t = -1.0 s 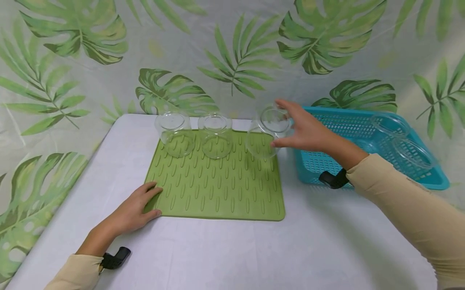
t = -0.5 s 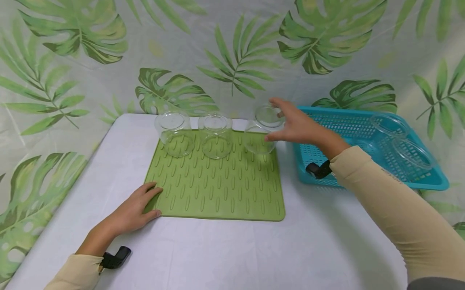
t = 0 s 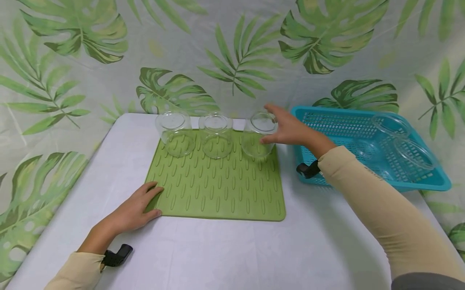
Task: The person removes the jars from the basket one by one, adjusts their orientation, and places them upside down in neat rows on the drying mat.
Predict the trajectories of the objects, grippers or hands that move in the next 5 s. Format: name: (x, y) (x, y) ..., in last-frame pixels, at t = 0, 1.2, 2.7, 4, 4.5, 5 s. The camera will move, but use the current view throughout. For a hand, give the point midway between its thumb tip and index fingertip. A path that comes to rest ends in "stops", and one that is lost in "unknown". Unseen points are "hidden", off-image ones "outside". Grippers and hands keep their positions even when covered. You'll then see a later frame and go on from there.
right hand: (264, 122) (260, 125) (334, 103) (391, 117) (390, 121) unknown

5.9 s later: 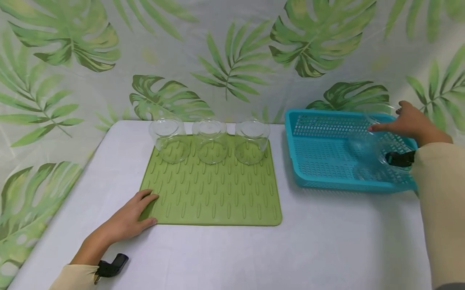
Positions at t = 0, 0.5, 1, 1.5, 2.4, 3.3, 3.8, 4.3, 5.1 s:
clear plastic jar: (372, 131) (373, 125) (369, 117) (357, 110) (331, 121) (265, 163) (237, 180) (234, 185) (227, 195)
right hand: (386, 115) (387, 106) (379, 102) (365, 98) (335, 116) (270, 157) (240, 178) (235, 185) (222, 193)

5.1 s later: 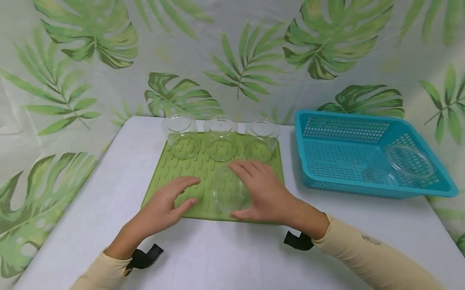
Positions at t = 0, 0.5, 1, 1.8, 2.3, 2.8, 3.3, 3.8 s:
clear plastic jar: (237, 191) (234, 192) (232, 194) (232, 195) (233, 198) (234, 201) (236, 196) (240, 188)
left hand: (202, 189) (225, 182) (232, 186) (227, 191) (224, 194) (222, 195) (216, 185) (221, 176)
right hand: (232, 189) (229, 192) (227, 192) (236, 198) (242, 204) (245, 207) (253, 196) (264, 184)

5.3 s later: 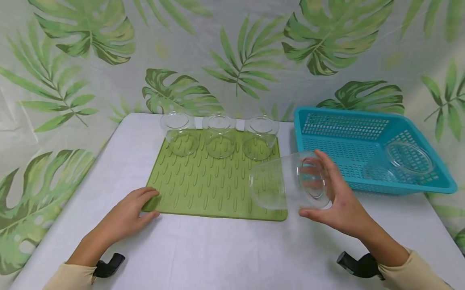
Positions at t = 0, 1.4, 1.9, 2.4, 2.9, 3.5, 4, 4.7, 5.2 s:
clear plastic jar: (289, 182) (271, 175) (260, 170) (246, 165) (216, 168) (194, 164) (180, 164) (177, 162) (171, 166)
right hand: (308, 182) (284, 172) (271, 167) (252, 160) (221, 162) (198, 156) (185, 154) (183, 153) (177, 155)

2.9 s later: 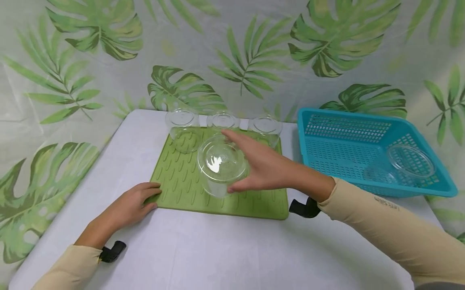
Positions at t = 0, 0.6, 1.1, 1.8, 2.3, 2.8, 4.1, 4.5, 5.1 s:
clear plastic jar: (221, 164) (199, 160) (185, 160) (181, 159) (176, 162) stops
right hand: (226, 159) (204, 152) (190, 150) (188, 149) (182, 152) (178, 152) (186, 157) (189, 159) (211, 172)

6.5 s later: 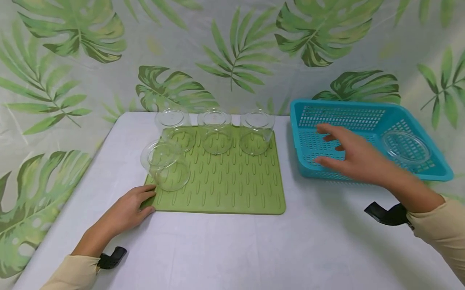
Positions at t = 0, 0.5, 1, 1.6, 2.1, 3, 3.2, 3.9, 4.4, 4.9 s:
clear plastic jar: (396, 152) (396, 152) (396, 152) (392, 151) (393, 151) (396, 144) (395, 139) (384, 125) (358, 126) (307, 142)
right hand: (318, 144) (351, 131) (391, 127) (402, 144) (406, 146) (407, 136) (405, 130) (395, 118) (363, 122) (314, 135)

